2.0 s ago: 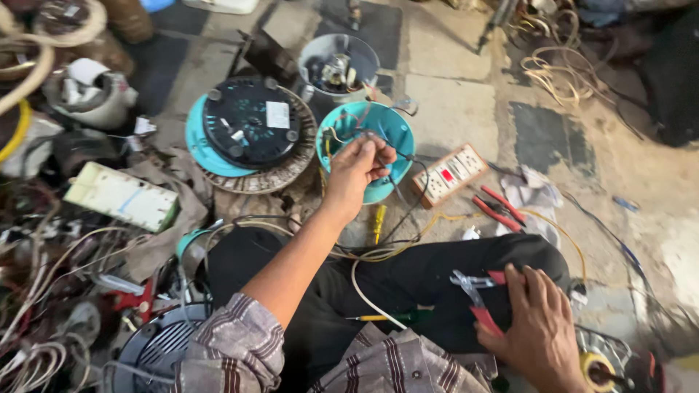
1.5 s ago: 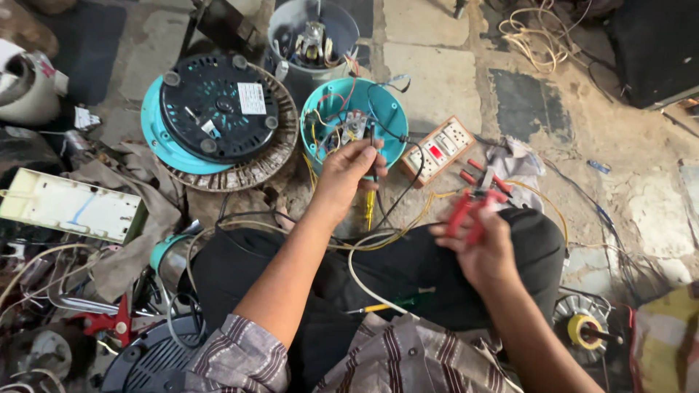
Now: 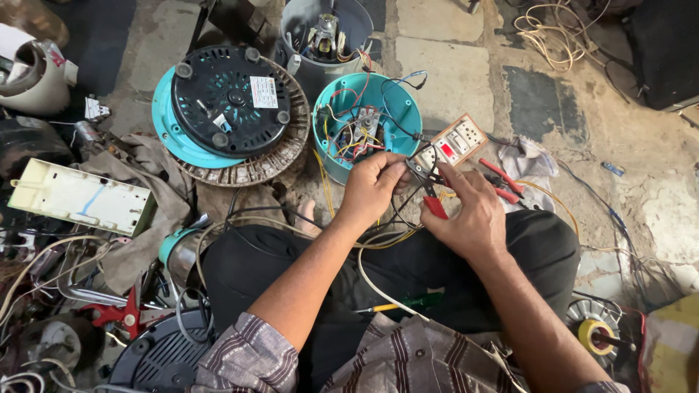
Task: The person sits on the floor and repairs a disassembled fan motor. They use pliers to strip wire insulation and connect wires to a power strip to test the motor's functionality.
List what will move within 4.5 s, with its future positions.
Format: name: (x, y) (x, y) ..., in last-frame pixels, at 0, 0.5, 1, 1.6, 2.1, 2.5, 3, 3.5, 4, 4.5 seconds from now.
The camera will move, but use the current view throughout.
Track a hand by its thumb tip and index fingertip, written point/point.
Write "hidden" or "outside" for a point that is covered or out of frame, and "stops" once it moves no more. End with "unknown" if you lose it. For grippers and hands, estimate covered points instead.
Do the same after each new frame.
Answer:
red-handled wire stripper: (430, 187) (427, 189) (425, 188) (444, 187) (440, 159) (472, 152) (437, 198) (429, 192) stops
black power cord with blue and brown leads: (406, 201) (406, 201) (404, 204) (409, 197) (417, 206) (420, 198) (414, 198) (411, 203) stops
left hand: (402, 166)/(409, 165) (398, 167)/(404, 168) (398, 166)/(407, 166) (399, 167)/(406, 168) (421, 190)/(426, 198) (413, 173)/(420, 177) (405, 163)/(409, 163) (404, 165)/(407, 165) (405, 169)/(406, 169) (402, 169)/(404, 172)
right hand: (424, 208)/(440, 163) (419, 217)/(450, 164) (417, 215)/(445, 168) (432, 202)/(454, 163) (431, 178)/(420, 161) (447, 166)/(452, 149) (425, 208)/(441, 179) (417, 206)/(436, 168) (423, 206)/(434, 177) (422, 208)/(440, 167)

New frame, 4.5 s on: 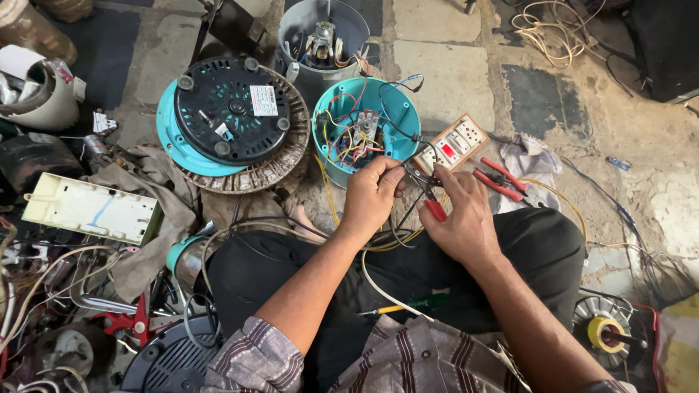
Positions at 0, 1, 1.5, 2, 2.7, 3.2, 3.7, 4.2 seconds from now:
red-handled wire stripper: (430, 190) (432, 188) (435, 187) (443, 195) (520, 201) (495, 214) (486, 220) (463, 215)
black power cord with blue and brown leads: (413, 205) (412, 203) (416, 203) (420, 193) (428, 195) (429, 191) (427, 188) (429, 182)
left hand: (401, 169)/(404, 172) (401, 168)/(401, 168) (403, 169)/(404, 166) (441, 198)/(409, 185) (420, 180)/(403, 174) (419, 183)/(414, 178) (419, 187)/(416, 184) (420, 181)/(430, 176)
right hand: (423, 207)/(439, 166) (430, 203)/(439, 166) (427, 205)/(439, 155) (436, 216)/(443, 178) (532, 188)/(504, 178) (522, 210)/(468, 193) (499, 219)/(466, 211) (449, 226)/(467, 181)

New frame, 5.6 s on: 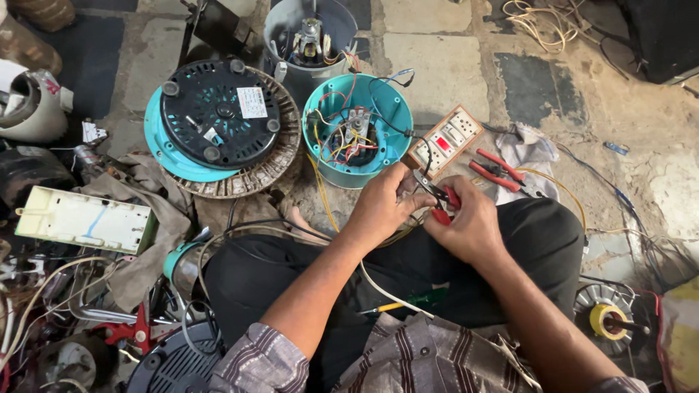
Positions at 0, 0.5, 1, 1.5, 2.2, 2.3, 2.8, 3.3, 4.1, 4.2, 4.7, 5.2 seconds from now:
red-handled wire stripper: (440, 198) (483, 182) (439, 192) (425, 189) (438, 198) (477, 209) (453, 246) (429, 283) stops
black power cord with blue and brown leads: (421, 183) (418, 189) (413, 193) (407, 201) (408, 203) (414, 194) (424, 191) (412, 204) (413, 209) (414, 209) (409, 203) (423, 186)
left hand: (436, 202)/(412, 180) (404, 176)/(394, 161) (395, 167)/(401, 164) (401, 174)/(404, 172) (408, 177)/(416, 175) (405, 176)/(415, 173) (394, 171)/(395, 150) (409, 187)/(404, 182) (407, 184)/(403, 181) (408, 186)/(404, 182) (408, 182)/(404, 179) (427, 213)/(420, 207)
right hand: (430, 217)/(445, 191) (474, 185)/(474, 171) (430, 209)/(444, 171) (421, 209)/(429, 161) (429, 213)/(433, 187) (471, 193)/(475, 175) (418, 293)/(418, 254) (418, 174)/(415, 151) (423, 177)/(429, 150) (420, 179)/(417, 158) (424, 187)/(425, 166) (488, 149)/(486, 144)

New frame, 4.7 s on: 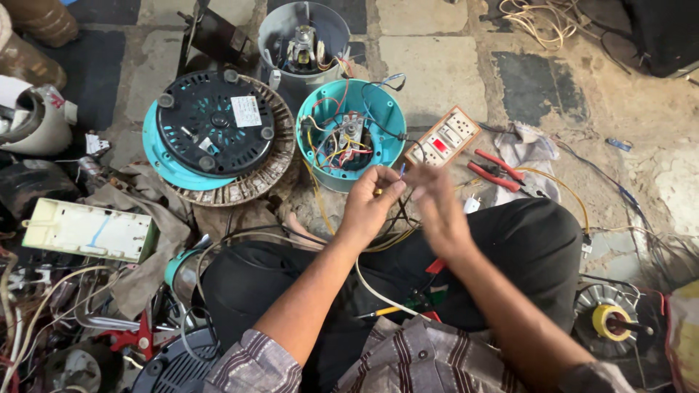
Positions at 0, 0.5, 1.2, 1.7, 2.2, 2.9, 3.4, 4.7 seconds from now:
black power cord with blue and brown leads: (403, 204) (419, 186) (413, 194) (412, 195) (414, 195) (413, 198) (412, 201) (416, 196)
left hand: (402, 183)/(398, 180) (422, 213)/(415, 208) (411, 228)/(405, 221) (406, 226)/(405, 221) (404, 227)/(403, 223) (406, 229)/(403, 225) (405, 230)/(404, 226) (395, 231)/(399, 229)
right hand: (416, 189)/(417, 167) (485, 147)/(483, 142) (456, 146)/(455, 146) (459, 149)/(458, 149) (448, 152)/(451, 154) (443, 160)/(448, 163) (446, 156)/(447, 157) (453, 148)/(453, 144)

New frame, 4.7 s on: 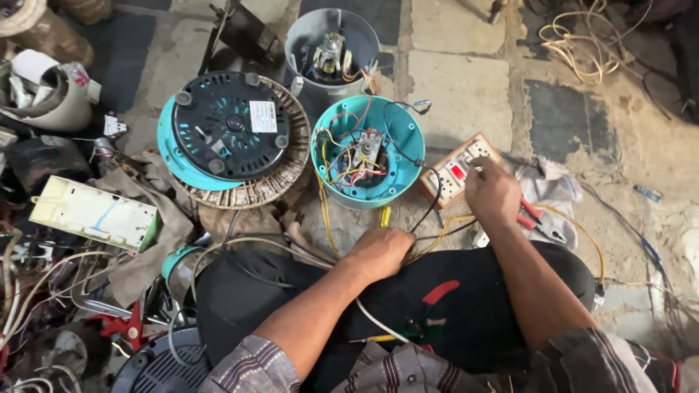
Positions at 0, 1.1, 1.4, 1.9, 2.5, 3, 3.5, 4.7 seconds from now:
black power cord with blue and brown leads: (424, 217) (429, 222) (425, 216) (427, 222) (427, 222) (429, 216) (433, 240) (426, 281)
left hand: (398, 252)/(403, 250) (419, 160)/(409, 163) (429, 163)/(411, 159) (429, 165)/(416, 158) (426, 166)/(416, 160) (428, 165)/(425, 157) (423, 166)/(416, 143) (382, 303)/(392, 250)
right hand: (468, 172)/(470, 167) (431, 159)/(425, 172) (428, 161)/(422, 168) (432, 152)/(419, 166) (434, 149)/(423, 169) (468, 150)/(451, 159) (441, 206)/(433, 204) (473, 241)/(460, 208)

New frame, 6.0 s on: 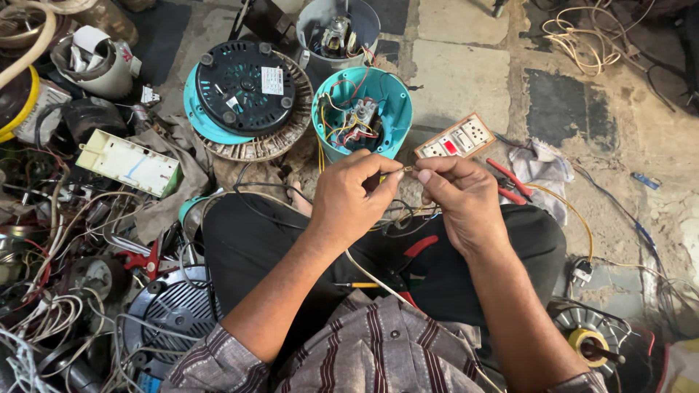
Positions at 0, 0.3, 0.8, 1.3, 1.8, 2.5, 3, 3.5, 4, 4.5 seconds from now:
black power cord with blue and brown leads: (400, 205) (399, 204) (399, 204) (399, 205) (399, 204) (385, 171) (382, 178) (282, 186) (289, 167) (312, 161)
left hand: (399, 176)/(397, 168) (399, 178)/(397, 170) (396, 177)/(396, 169) (393, 177)/(395, 169) (398, 176)/(396, 167) (339, 153)/(338, 125) (318, 168)/(327, 144) (223, 142)/(229, 127) (197, 147)/(200, 135) (226, 140)/(227, 121)
right hand: (426, 175)/(423, 165) (423, 178)/(426, 157) (420, 170)/(416, 164) (420, 172)/(411, 166) (420, 168)/(410, 155) (470, 201)/(460, 174) (404, 199)/(410, 166) (311, 198)/(302, 187) (292, 193)/(295, 186) (368, 222)/(367, 212)

